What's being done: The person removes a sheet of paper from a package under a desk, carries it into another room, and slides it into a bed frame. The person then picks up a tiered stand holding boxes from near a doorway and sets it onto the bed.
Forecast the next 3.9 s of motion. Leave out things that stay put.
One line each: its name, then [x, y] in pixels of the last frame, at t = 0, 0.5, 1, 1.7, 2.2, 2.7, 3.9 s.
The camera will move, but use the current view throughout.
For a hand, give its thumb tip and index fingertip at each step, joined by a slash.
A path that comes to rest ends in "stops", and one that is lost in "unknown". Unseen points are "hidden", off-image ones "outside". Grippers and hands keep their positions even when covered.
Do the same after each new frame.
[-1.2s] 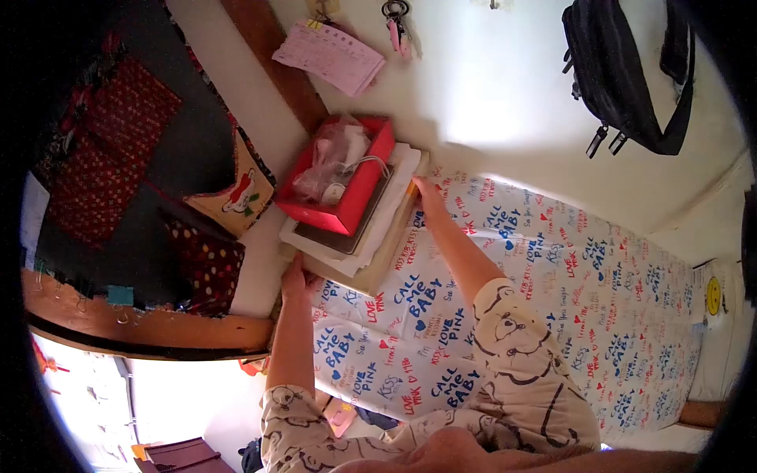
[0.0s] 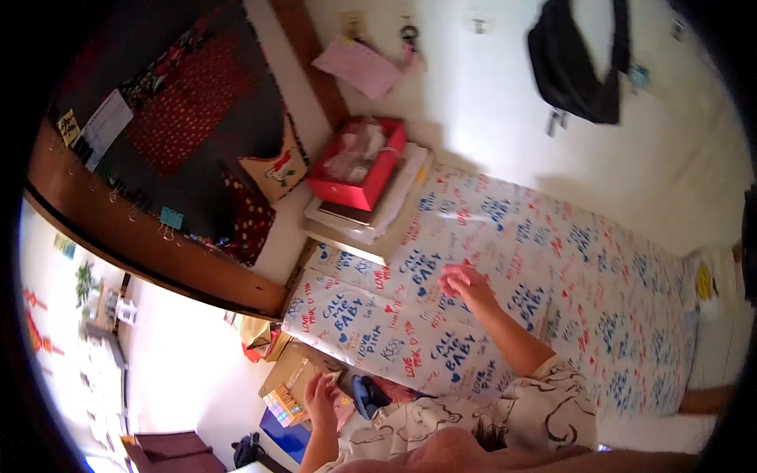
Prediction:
left hand: [323, 378]/[322, 371] [351, 444]/[354, 436] [410, 450]/[405, 434] [405, 336]/[398, 309] [417, 355]/[414, 343] [440, 469]/[441, 464] outside/[399, 472]
right hand: [451, 275]/[447, 265] [464, 443]/[473, 428] outside outside outside outside outside

